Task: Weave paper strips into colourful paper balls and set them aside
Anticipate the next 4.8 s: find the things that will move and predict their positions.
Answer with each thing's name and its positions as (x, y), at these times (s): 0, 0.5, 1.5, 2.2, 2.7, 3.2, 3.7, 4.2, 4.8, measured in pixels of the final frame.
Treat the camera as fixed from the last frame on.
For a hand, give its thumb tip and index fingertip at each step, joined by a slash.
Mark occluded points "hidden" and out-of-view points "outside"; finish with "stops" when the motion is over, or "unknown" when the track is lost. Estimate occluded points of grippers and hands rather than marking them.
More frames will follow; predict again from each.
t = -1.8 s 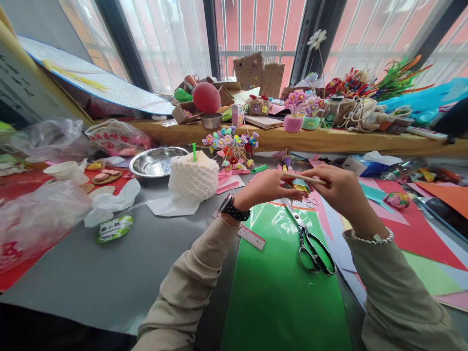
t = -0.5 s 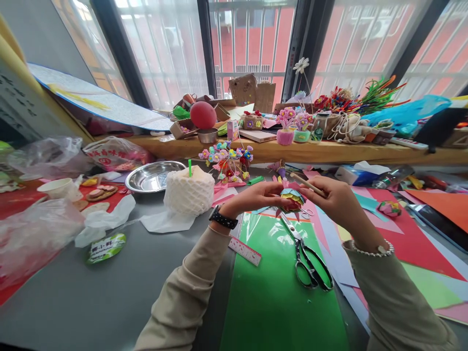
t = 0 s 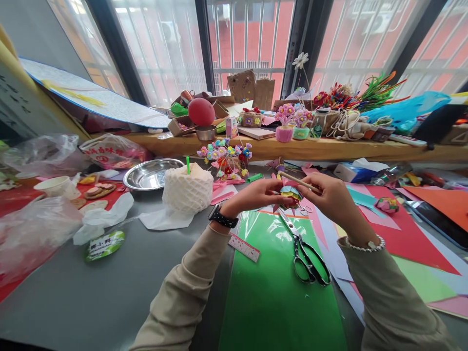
multicoloured woven paper ball: (290, 197) (286, 201) (285, 202) (283, 191) (281, 196) (283, 179) (286, 176) (285, 177) (291, 175)
thin wooden stick: (298, 181) (292, 196) (290, 193) (317, 175) (334, 177) (321, 182) (313, 217) (310, 228) (309, 211)
left hand: (294, 203)/(298, 194) (290, 208)/(291, 201) (291, 209)/(287, 206) (284, 192)/(285, 182) (276, 184)/(286, 182) (274, 172)/(285, 169) (279, 180)/(282, 162) (280, 180)/(283, 161) (291, 180)/(287, 159)
right hand: (297, 187)/(300, 192) (296, 194)/(296, 196) (291, 194)/(287, 194) (301, 184)/(289, 176) (297, 193)/(290, 182) (297, 186)/(300, 187) stops

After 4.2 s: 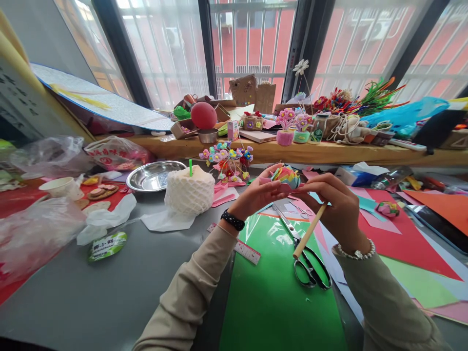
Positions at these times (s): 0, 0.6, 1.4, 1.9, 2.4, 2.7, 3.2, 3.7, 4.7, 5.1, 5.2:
thin wooden stick: (310, 230) (309, 214) (351, 181) (305, 185) (293, 192) (286, 189) (284, 188) (284, 194) (283, 196) (281, 194) (290, 185)
left hand: (281, 183)/(284, 164) (292, 183)/(288, 162) (292, 188)/(290, 164) (280, 175)/(284, 163) (285, 180)/(288, 166) (284, 180)/(288, 168) (284, 179)/(288, 170) (286, 181)/(289, 163) (288, 187)/(291, 165) (286, 189)/(290, 165) (283, 185)/(288, 161)
right hand: (298, 193)/(295, 192) (301, 189)/(298, 190) (338, 188)/(314, 187) (322, 192)/(316, 190) (306, 194)/(302, 194) (303, 193)/(300, 193) (298, 193)/(300, 195) (293, 196)/(306, 188) (292, 198)/(313, 198) (294, 196)/(313, 200) (302, 189)/(314, 197)

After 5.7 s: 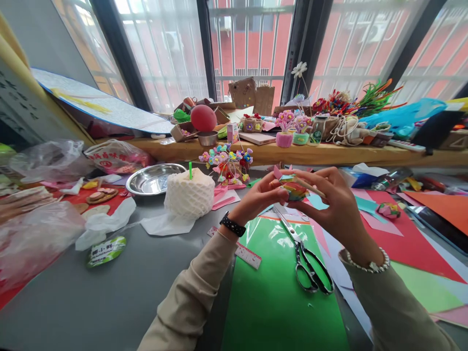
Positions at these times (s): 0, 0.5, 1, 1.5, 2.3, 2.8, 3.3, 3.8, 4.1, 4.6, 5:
multicoloured woven paper ball: (294, 189) (289, 179) (283, 181) (287, 180) (289, 192) (290, 200) (287, 203) (288, 207) stops
thin wooden stick: (308, 186) (293, 197) (288, 217) (316, 187) (297, 190) (291, 215) (291, 218) (295, 217) (299, 218) (298, 220) (306, 225)
left hand: (287, 192)/(292, 172) (281, 181)/(285, 170) (276, 172)/(280, 181) (288, 187)/(278, 174) (291, 196)/(293, 195) (287, 195)/(289, 193) (286, 197)/(290, 199) (288, 196)/(288, 198) (285, 196)/(289, 197) (289, 194)/(289, 195) (288, 198)/(293, 196)
right hand: (291, 201)/(297, 171) (294, 197)/(302, 173) (287, 201)/(289, 195) (301, 186)/(303, 190) (293, 194)/(289, 189) (295, 197)/(289, 192) (295, 200)/(290, 199) (294, 199)/(292, 198) (294, 198)/(293, 197) (297, 196)/(296, 195) (299, 198)/(299, 195)

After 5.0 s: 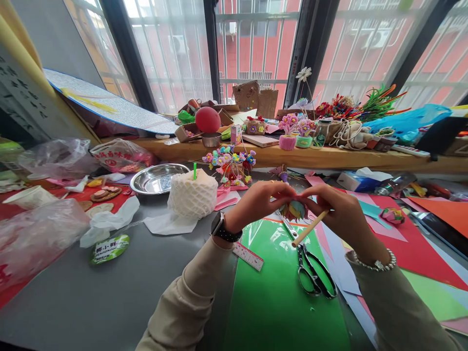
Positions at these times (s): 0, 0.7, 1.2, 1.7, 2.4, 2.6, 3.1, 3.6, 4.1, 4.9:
multicoloured woven paper ball: (294, 209) (295, 205) (295, 207) (293, 208) (296, 196) (297, 196) (299, 197) (301, 197) (295, 192) (300, 195)
thin wooden stick: (309, 228) (304, 215) (299, 216) (297, 215) (348, 189) (339, 189) (336, 190) (330, 196) (350, 185) (334, 177)
left hand: (292, 200)/(297, 198) (289, 199)/(294, 197) (289, 200)/(294, 198) (290, 200)/(291, 199) (295, 200)/(295, 186) (300, 201)/(296, 188) (302, 201)/(297, 191) (302, 203)/(296, 180) (297, 191)/(289, 173) (304, 197)/(293, 177)
right hand: (303, 201)/(303, 199) (303, 202)/(301, 197) (304, 199)/(302, 197) (302, 200)/(301, 199) (312, 191)/(315, 190) (312, 190)/(311, 182) (311, 191)/(308, 188) (313, 192)/(306, 187) (314, 192)/(306, 183) (310, 194)/(308, 185)

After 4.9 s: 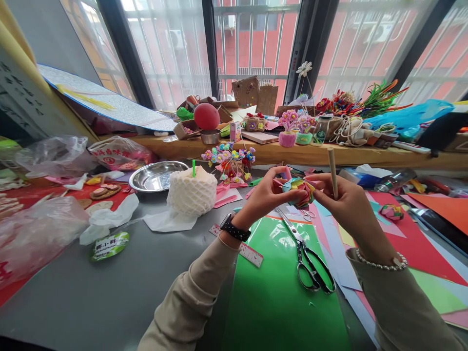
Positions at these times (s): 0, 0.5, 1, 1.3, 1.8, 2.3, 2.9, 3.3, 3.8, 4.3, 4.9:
multicoloured woven paper ball: (299, 192) (295, 189) (303, 195) (301, 196) (294, 190) (296, 185) (302, 199) (301, 201) (294, 177) (290, 176) (293, 189)
thin wooden stick: (333, 174) (344, 178) (343, 175) (336, 179) (346, 178) (364, 180) (379, 209) (391, 197) (364, 205) (339, 212) (302, 195)
left hand: (304, 194)/(293, 174) (296, 186)/(290, 173) (303, 190)/(301, 174) (304, 193)/(304, 177) (291, 184)/(292, 161) (297, 207)/(301, 167) (301, 224)/(312, 182) (301, 224)/(313, 184) (293, 195)/(296, 167) (292, 190)/(298, 176) (292, 206)/(298, 192)
right hand: (310, 191)/(307, 181) (313, 188)/(305, 183) (318, 185)/(306, 185) (315, 187)/(304, 187) (310, 188)/(305, 186) (313, 190)/(312, 184) (317, 211)/(318, 213) (314, 207)/(313, 210) (311, 197)/(306, 180) (307, 197)/(305, 173) (324, 199)/(328, 200)

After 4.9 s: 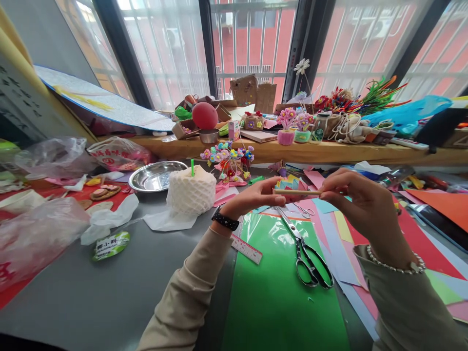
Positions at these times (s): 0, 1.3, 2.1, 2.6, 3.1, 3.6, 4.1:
multicoloured woven paper ball: (290, 187) (293, 198) stops
thin wooden stick: (298, 192) (286, 205) (290, 197) (289, 191) (286, 192) (291, 182) (293, 183)
left hand: (288, 203)/(295, 189) (289, 211)/(299, 197) (287, 202)/(296, 201) (286, 198)/(294, 202) (287, 199)/(292, 204) (289, 187)/(302, 197) (296, 188)/(308, 200)
right hand: (320, 196)/(324, 197) (306, 207)/(311, 207) (309, 202)/(308, 196) (311, 198)/(300, 191) (307, 199)/(304, 198) (308, 189)/(307, 190) (310, 190)/(310, 192)

